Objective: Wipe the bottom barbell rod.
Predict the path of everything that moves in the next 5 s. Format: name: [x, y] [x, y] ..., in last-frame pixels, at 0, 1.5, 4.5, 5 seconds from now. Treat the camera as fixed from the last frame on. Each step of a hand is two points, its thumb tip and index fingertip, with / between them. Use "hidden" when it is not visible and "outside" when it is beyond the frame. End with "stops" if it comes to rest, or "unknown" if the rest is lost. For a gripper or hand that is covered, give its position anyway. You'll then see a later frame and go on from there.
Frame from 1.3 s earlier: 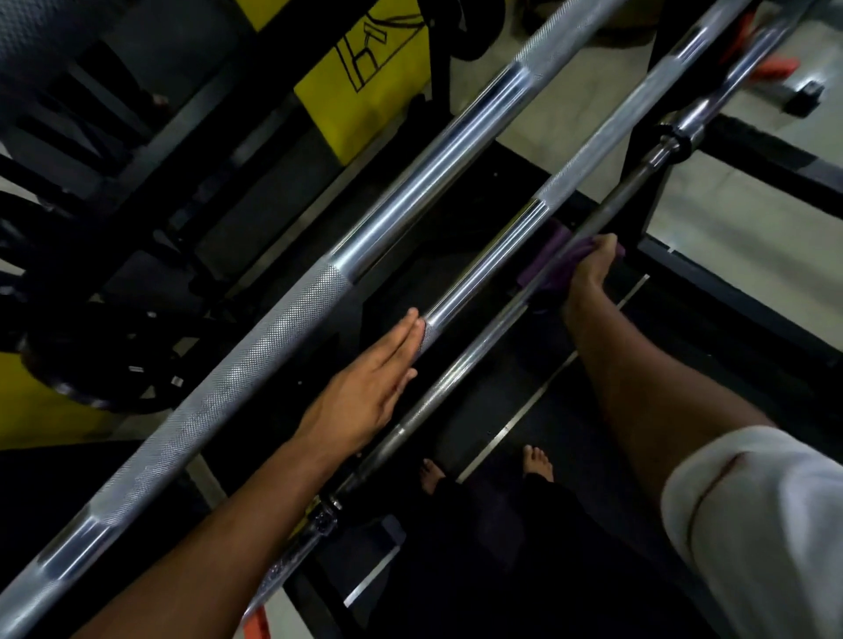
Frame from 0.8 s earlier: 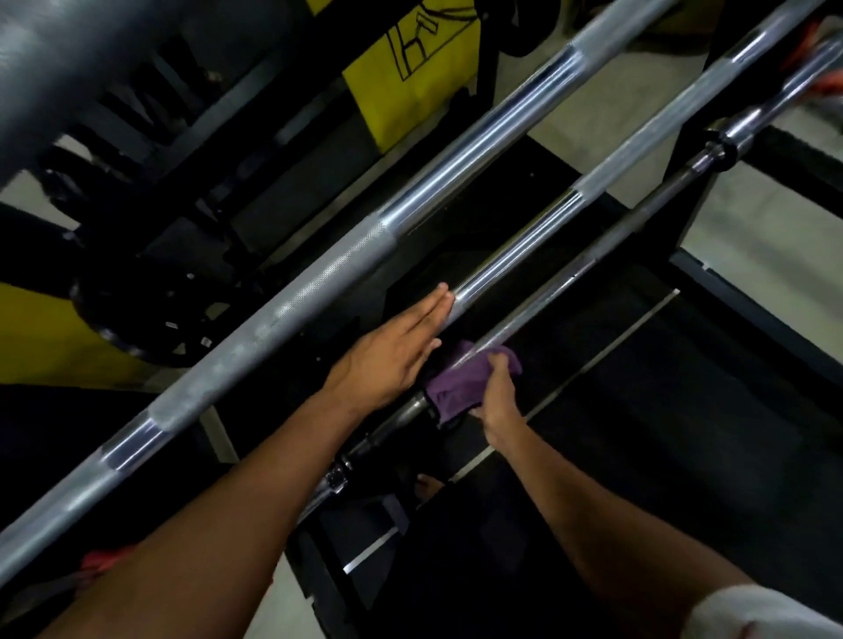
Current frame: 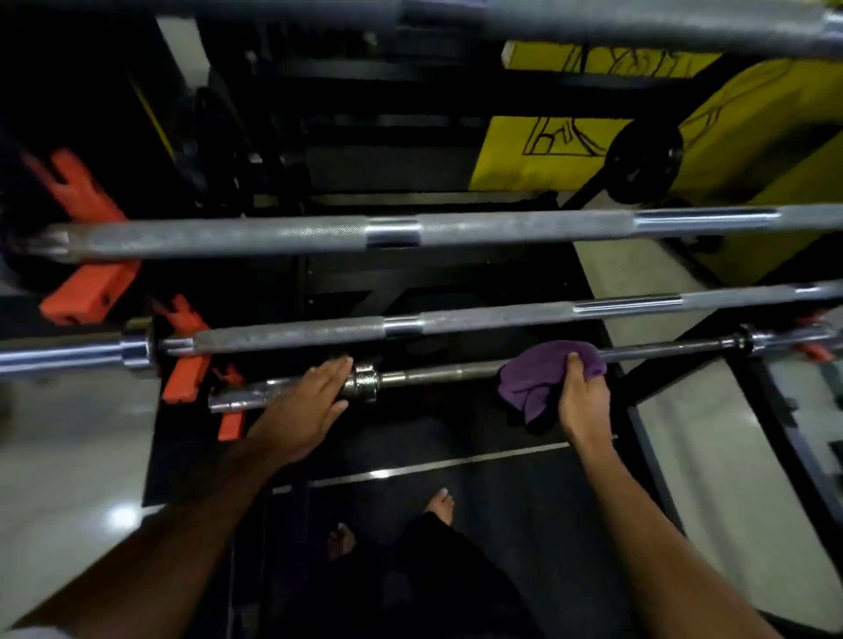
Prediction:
purple towel: [543, 374] [443, 376] [416, 391] [380, 403]
left hand: [347, 401]/[347, 359] [330, 412]/[356, 365] [330, 399]/[351, 369] [325, 401]/[351, 373]
right hand: [570, 357]/[558, 366] [407, 388]/[422, 360] [444, 376]/[433, 379] [403, 374]/[375, 384]

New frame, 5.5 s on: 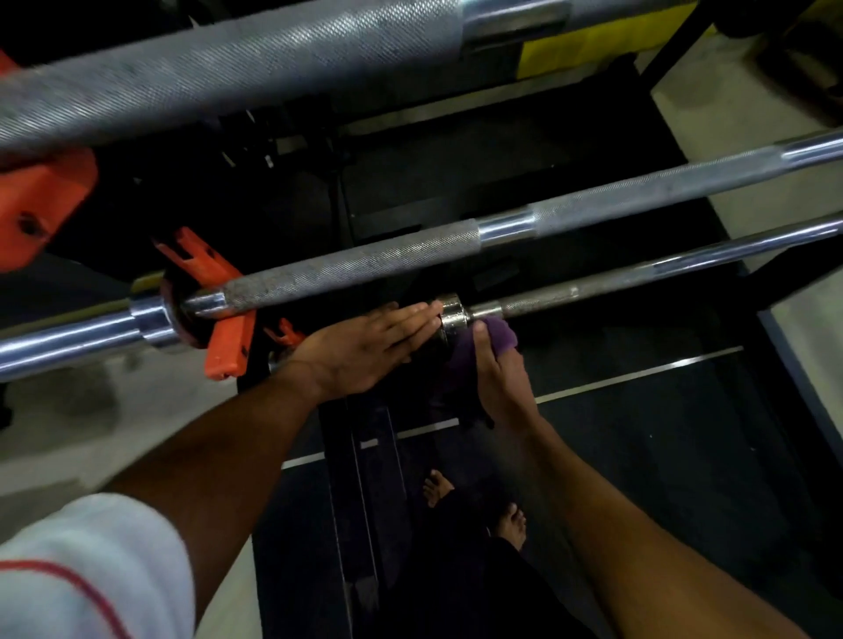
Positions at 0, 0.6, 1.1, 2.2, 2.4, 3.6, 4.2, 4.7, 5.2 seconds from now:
purple towel: [474, 349] [473, 320] [456, 330] [472, 386] [468, 397] [456, 382] [632, 490] outside outside
left hand: [406, 349]/[431, 309] [388, 340]/[386, 298] [388, 341]/[385, 298] [388, 340]/[380, 290] [387, 341]/[380, 289] [387, 340]/[379, 295] [422, 452]/[399, 409] outside/[460, 623] outside
right hand: [479, 324]/[468, 345] [439, 377]/[436, 316] [409, 302]/[428, 285] [462, 407]/[456, 381] [495, 365]/[468, 370] [471, 341]/[443, 344] [626, 446]/[615, 448] outside/[727, 616] outside

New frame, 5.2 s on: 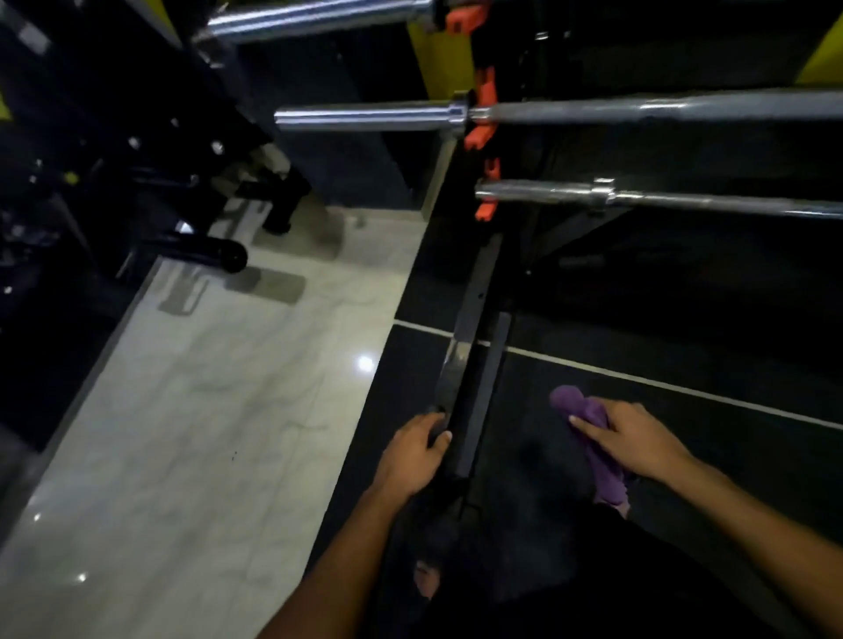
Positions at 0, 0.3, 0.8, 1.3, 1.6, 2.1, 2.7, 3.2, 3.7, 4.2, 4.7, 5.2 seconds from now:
purple towel: [593, 441] [461, 457] [311, 475] [299, 447] [348, 392] [420, 295] [486, 207] [561, 188] [548, 188] [535, 192] [510, 194] [504, 201]
left hand: [448, 433]/[445, 415] [357, 473]/[360, 455] [243, 471]/[252, 453] [225, 436]/[236, 413] [270, 376]/[283, 354] [343, 243]/[359, 225] [409, 131]/[431, 101] [439, 116]/[468, 87] stops
right hand: [571, 417]/[580, 426] [438, 443]/[461, 454] [306, 456]/[319, 461] [301, 421]/[310, 437] [350, 368]/[358, 375] [437, 273]/[436, 280] [513, 183]/[513, 190] [540, 190]/[566, 183] [534, 182]/[565, 179] [522, 201]/[550, 180] [507, 204]/[530, 180] [483, 209]/[501, 174]

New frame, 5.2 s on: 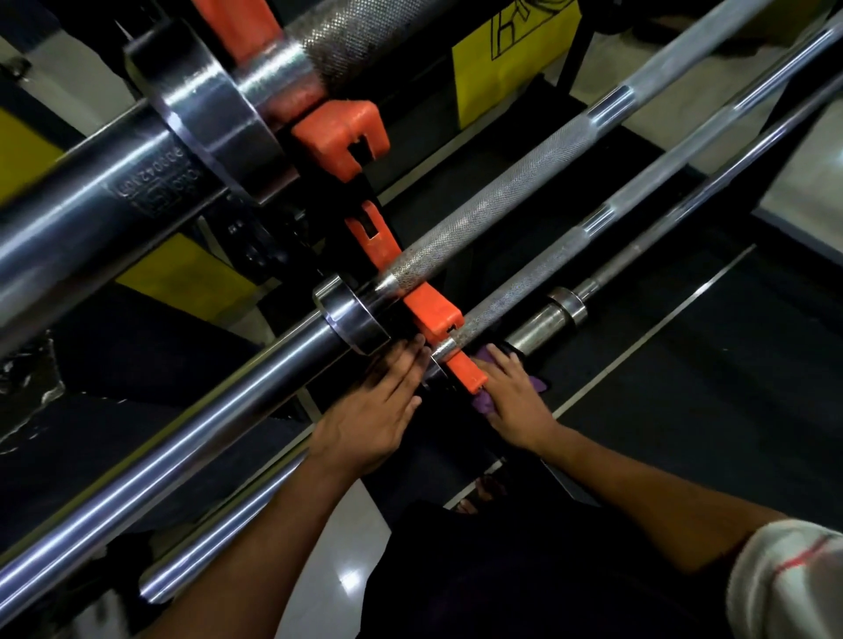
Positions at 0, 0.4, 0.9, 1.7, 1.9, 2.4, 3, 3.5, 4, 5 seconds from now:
purple towel: [503, 387] [574, 434] [621, 428] [625, 400] [630, 410] [541, 373] [521, 367] [523, 366] [529, 360] [501, 400]
left hand: [416, 396]/[418, 345] [417, 397]/[417, 345] [503, 415]/[508, 359] [640, 477]/[649, 428] [587, 406]/[600, 372] [516, 311]/[538, 267] [512, 308]/[542, 259] stops
right hand: [492, 411]/[469, 366] [560, 407]/[550, 398] [636, 414]/[623, 391] [683, 386]/[637, 380] [682, 386]/[642, 379] [570, 337]/[543, 338] [549, 337]/[520, 327] [548, 337]/[514, 332] [553, 317]/[535, 319] [485, 362]/[502, 374]

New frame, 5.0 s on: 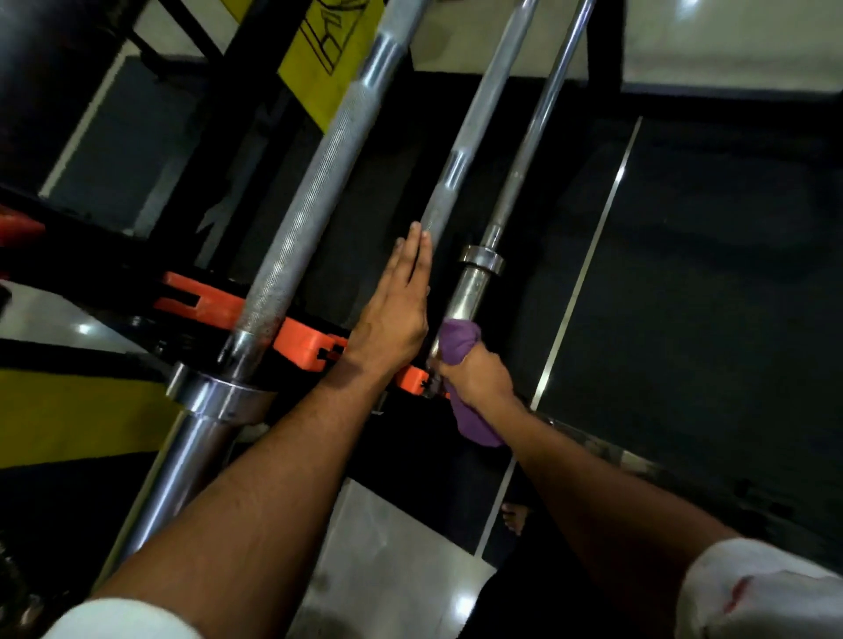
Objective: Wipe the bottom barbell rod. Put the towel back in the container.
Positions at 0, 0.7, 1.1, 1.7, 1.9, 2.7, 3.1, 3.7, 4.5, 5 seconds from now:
purple towel: [468, 379] [521, 414] [732, 513] outside outside outside hidden hidden hidden hidden
left hand: [419, 289]/[422, 233] [441, 302]/[425, 239] [525, 424]/[537, 384] [776, 621]/[805, 582] outside outside outside unknown
right hand: [432, 352]/[459, 354] [541, 428]/[538, 383] [757, 528]/[781, 520] outside outside outside unknown

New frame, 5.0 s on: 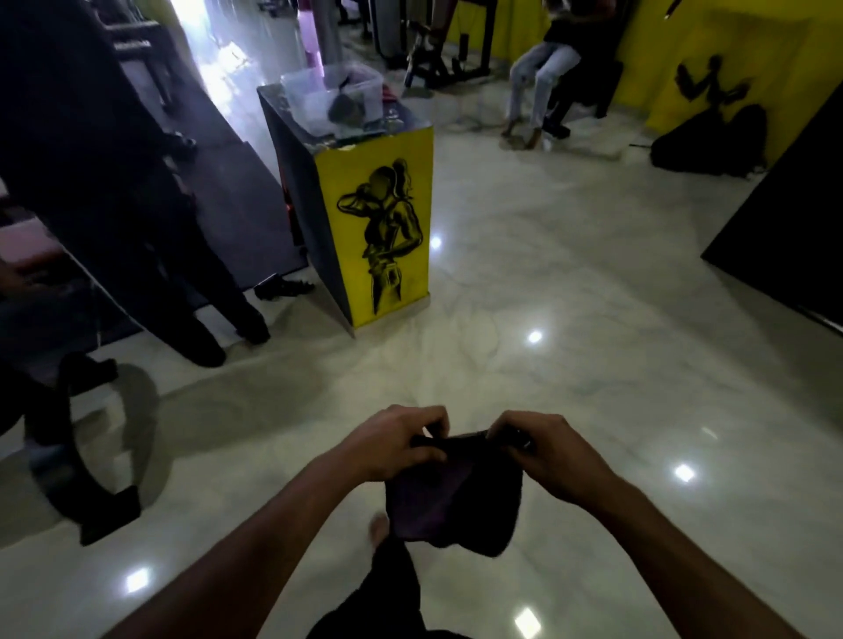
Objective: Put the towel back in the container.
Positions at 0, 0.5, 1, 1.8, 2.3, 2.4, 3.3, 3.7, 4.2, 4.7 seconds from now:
purple towel: [456, 491] [422, 271] [387, 175] [349, 123] [340, 99] [339, 82] [328, 32] [320, 39] [333, 97] [333, 110]
left hand: [444, 454]/[439, 436] [387, 265]/[385, 261] [359, 170]/[356, 163] [341, 113]/[347, 118] [326, 92]/[332, 86] [322, 78]/[327, 71] [291, 23]/[300, 7] [280, 18]/[292, 15] [308, 79]/[308, 71] [339, 120]/[324, 111]
right hand: [504, 447]/[490, 441] [451, 261]/[446, 254] [424, 165]/[420, 159] [377, 99]/[372, 115] [362, 93]/[363, 91] [360, 65]/[364, 64] [365, 12]/[359, 2] [343, 6]/[340, 22] [350, 89]/[350, 87] [341, 110]/[327, 103]

